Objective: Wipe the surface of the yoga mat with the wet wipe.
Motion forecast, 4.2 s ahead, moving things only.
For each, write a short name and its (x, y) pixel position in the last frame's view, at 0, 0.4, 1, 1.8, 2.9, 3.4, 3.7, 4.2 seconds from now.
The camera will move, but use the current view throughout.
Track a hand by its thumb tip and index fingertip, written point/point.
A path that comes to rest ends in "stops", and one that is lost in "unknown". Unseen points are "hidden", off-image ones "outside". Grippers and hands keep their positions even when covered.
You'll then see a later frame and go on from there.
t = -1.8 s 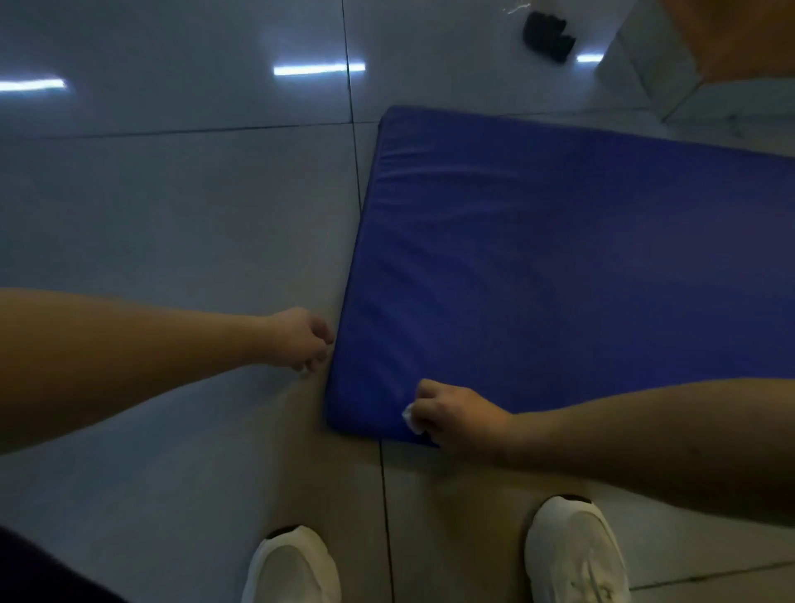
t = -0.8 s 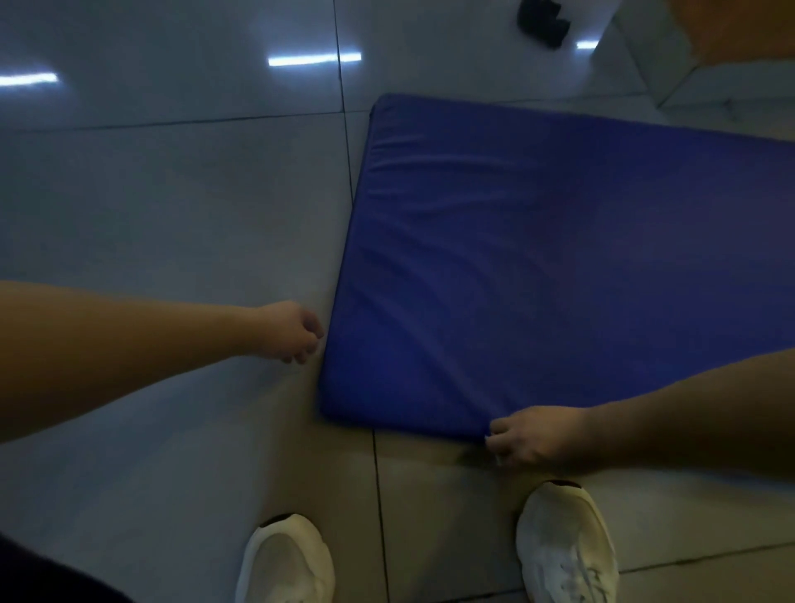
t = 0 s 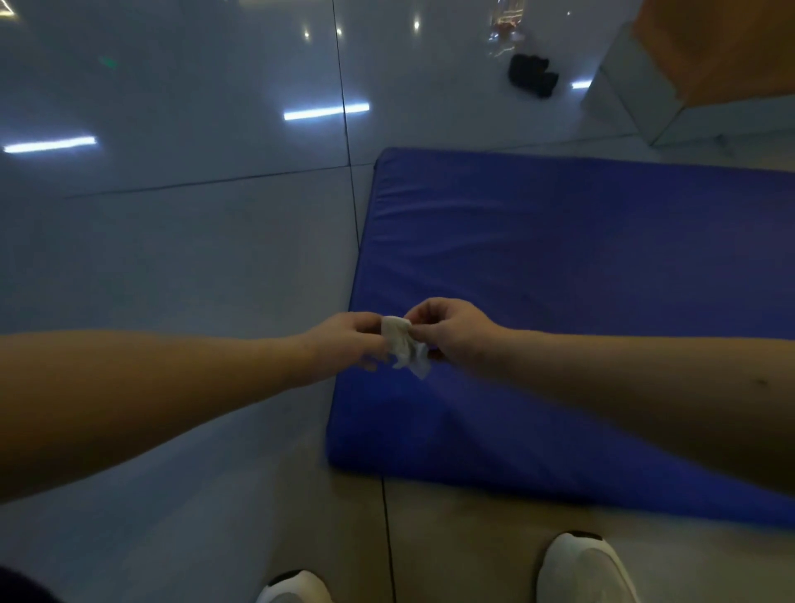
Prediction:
white wet wipe: (404, 344) (385, 333) (407, 210) (356, 213) (343, 253) hidden hidden hidden
left hand: (395, 351)/(404, 336) (385, 327)/(382, 332) (341, 264)/(329, 246) (371, 264)/(352, 231) (357, 272)/(344, 246) (310, 314)/(318, 308) (312, 324)/(320, 321) (305, 334)/(312, 330)
right hand: (407, 330)/(404, 329) (395, 312)/(388, 315) (409, 192)/(409, 212) (369, 201)/(360, 213) (354, 254)/(349, 261) (347, 349)/(333, 358) (348, 309)/(344, 317) (347, 327)/(344, 336)

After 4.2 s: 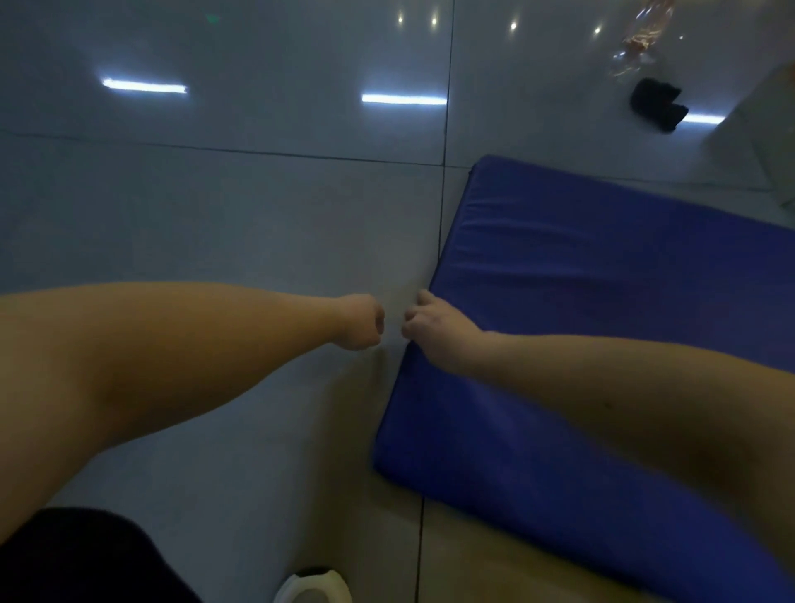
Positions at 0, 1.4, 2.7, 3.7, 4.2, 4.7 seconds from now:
white wet wipe: hidden (399, 349) (495, 364) (570, 519) (535, 447) (565, 498)
left hand: (373, 332)/(378, 328) (377, 341)/(383, 333) (500, 346)/(499, 347) (503, 476)/(543, 427) (507, 453)/(537, 388) (529, 452)/(518, 430)
right hand: (416, 334)/(409, 342) (428, 364)/(402, 349) (485, 364)/(489, 358) (589, 524)/(568, 513) (547, 443)/(545, 445) (579, 488)/(581, 484)

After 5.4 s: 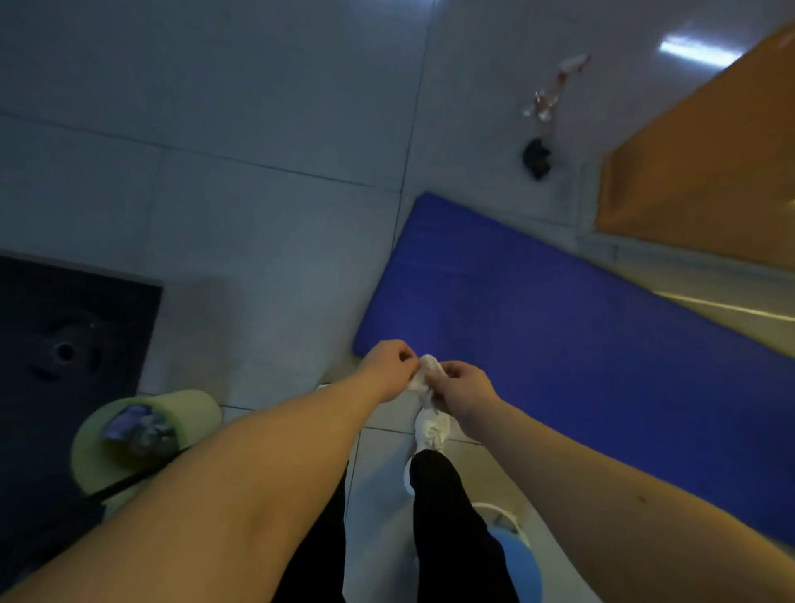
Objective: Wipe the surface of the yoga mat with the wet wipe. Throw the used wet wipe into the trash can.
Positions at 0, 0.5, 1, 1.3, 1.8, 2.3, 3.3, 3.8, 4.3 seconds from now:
white wet wipe: (425, 375) (429, 427) (351, 482) (252, 568) (146, 540) hidden hidden hidden hidden
left hand: (416, 359)/(415, 365) (421, 421)/(415, 413) (358, 503)/(345, 470) (258, 569)/(252, 572) (133, 544)/(144, 548) (142, 497)/(134, 491) (300, 579)/(313, 581) (674, 570)/(665, 557) outside
right hand: (427, 370)/(427, 376) (432, 424)/(435, 425) (348, 480)/(356, 492) (251, 557)/(253, 566) (139, 536)/(147, 532) (165, 464)/(161, 459) (365, 584)/(370, 551) (715, 590)/(703, 565) outside

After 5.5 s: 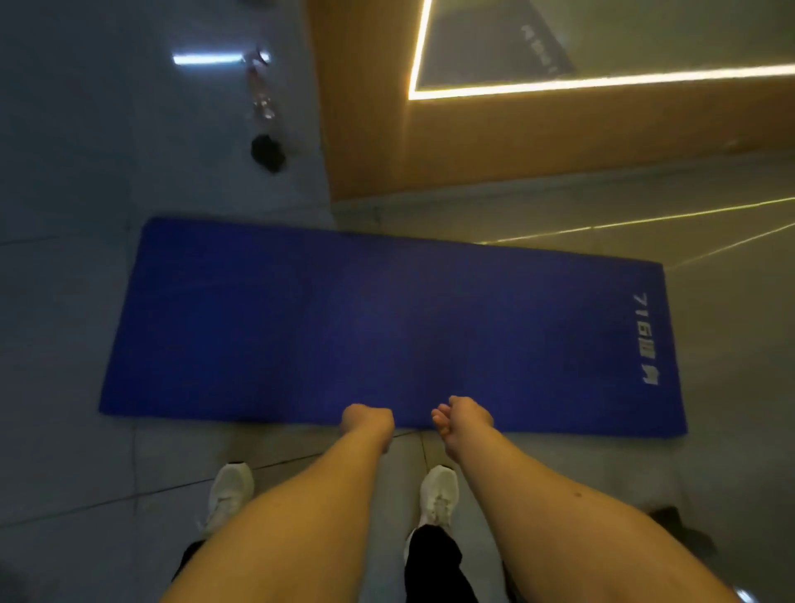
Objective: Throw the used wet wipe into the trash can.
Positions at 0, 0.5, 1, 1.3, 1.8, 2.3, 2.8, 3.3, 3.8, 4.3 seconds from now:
blue yoga mat: (397, 329) (397, 329) (402, 324) (407, 321) (433, 298) (431, 304) (425, 323) (411, 334) (409, 348) (414, 350)
left hand: (383, 423)/(376, 421) (382, 419)/(382, 400) (361, 423)/(374, 390) (339, 396)/(354, 364) (397, 387)/(409, 352) (418, 399)/(428, 362) (400, 417)/(406, 382) (383, 419)/(397, 386) (381, 415)/(398, 386) (388, 424)/(395, 394)
right hand: (451, 404)/(448, 407) (424, 405)/(420, 405) (432, 397)/(432, 402) (447, 377)/(454, 387) (508, 342)/(518, 343) (529, 349)/(540, 349) (474, 395)/(474, 397) (453, 402)/(459, 397) (454, 405)/(460, 400) (450, 411)/(451, 412)

